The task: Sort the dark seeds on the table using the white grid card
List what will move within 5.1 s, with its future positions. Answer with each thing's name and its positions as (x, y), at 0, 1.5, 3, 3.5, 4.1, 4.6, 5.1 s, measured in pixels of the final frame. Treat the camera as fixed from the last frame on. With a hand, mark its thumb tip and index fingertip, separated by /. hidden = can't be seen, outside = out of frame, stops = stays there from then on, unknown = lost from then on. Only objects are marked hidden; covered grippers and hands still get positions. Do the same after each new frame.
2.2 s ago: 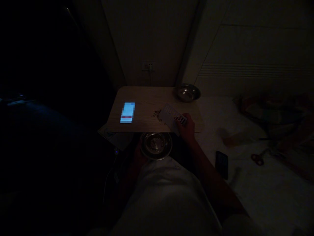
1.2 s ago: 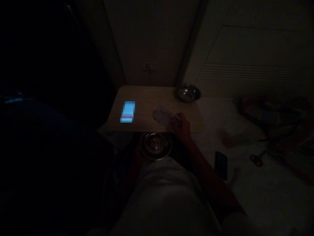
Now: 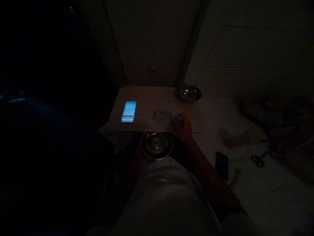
white grid card: (167, 119) (161, 122) (166, 121) (166, 121) (160, 126) (175, 118) (174, 121)
right hand: (173, 122)/(175, 119) (167, 125)/(168, 122) (172, 124)/(174, 121) (172, 123)/(173, 121) (168, 127)/(167, 125) (182, 121)/(185, 119) (181, 124)/(183, 122)

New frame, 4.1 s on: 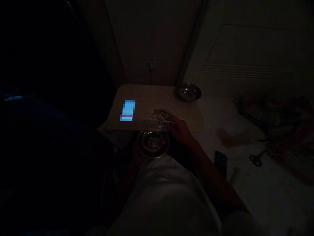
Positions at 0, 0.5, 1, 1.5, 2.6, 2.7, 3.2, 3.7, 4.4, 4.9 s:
white grid card: (159, 125) (175, 117) (174, 120) (171, 121) (168, 124) (168, 125) (167, 125) (173, 122) (169, 122) (168, 125)
left hand: (139, 137)/(144, 134) (139, 138)/(143, 134) (140, 139)/(143, 134) (142, 140)/(143, 135) (142, 139)/(143, 134) (142, 138)/(145, 133) (142, 138)/(145, 134) (144, 142)/(143, 136) (142, 140)/(144, 134) (143, 140)/(144, 134)
right hand: (167, 126)/(167, 124) (181, 120)/(184, 118) (181, 123)/(183, 121) (178, 124)/(181, 122) (176, 126)/(177, 123) (176, 126)/(177, 123) (176, 128)/(176, 124) (179, 125)/(181, 122) (177, 125)/(178, 122) (175, 127)/(175, 123)

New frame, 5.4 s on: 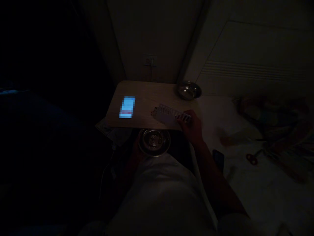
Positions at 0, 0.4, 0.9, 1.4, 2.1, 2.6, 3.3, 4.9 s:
white grid card: (173, 117) (167, 120) (166, 119) (173, 115) (170, 113) (169, 113) (174, 116) (174, 120)
right hand: (179, 120)/(182, 117) (174, 123)/(178, 120) (173, 121)/(176, 119) (179, 117)/(183, 115) (175, 115)/(178, 112) (175, 116)/(177, 114) (179, 120)/(182, 118) (179, 122)/(182, 120)

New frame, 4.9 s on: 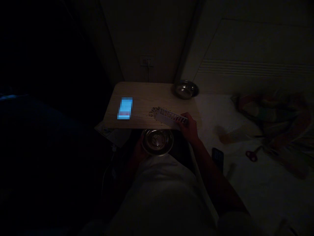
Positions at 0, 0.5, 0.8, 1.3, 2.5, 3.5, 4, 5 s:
white grid card: (172, 119) (172, 119) (170, 120) (166, 125) (166, 115) (165, 116) (164, 117) (161, 121)
right hand: (177, 122)/(180, 119) (178, 122)/(180, 119) (177, 122)/(179, 119) (174, 128)/(177, 125) (172, 118)/(175, 116) (171, 119)/(173, 116) (170, 119)/(173, 117) (168, 123)/(170, 120)

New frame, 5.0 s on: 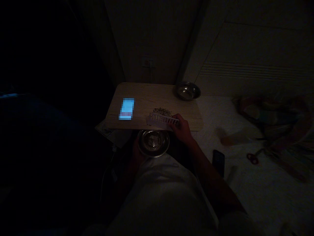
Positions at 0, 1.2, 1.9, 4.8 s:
white grid card: (163, 122) (164, 117) (165, 114) (157, 117)
right hand: (170, 124)/(171, 122) (170, 121)/(173, 119) (170, 117)/(173, 116) (162, 121)/(164, 119)

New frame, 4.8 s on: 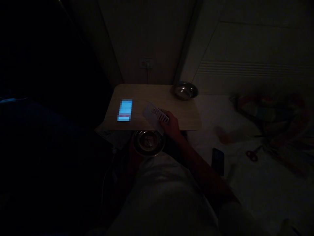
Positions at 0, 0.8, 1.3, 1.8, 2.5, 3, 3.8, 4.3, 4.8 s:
white grid card: (156, 117) (167, 116) (181, 111) (178, 123) (161, 117) (172, 103) (178, 106) (169, 104) (162, 104)
right hand: (160, 121)/(162, 119) (171, 118)/(174, 118) (185, 116)/(186, 111) (184, 122)/(183, 122) (165, 115)/(165, 115) (179, 106)/(179, 102) (179, 111)/(180, 99) (170, 111)/(171, 98) (163, 111)/(164, 98)

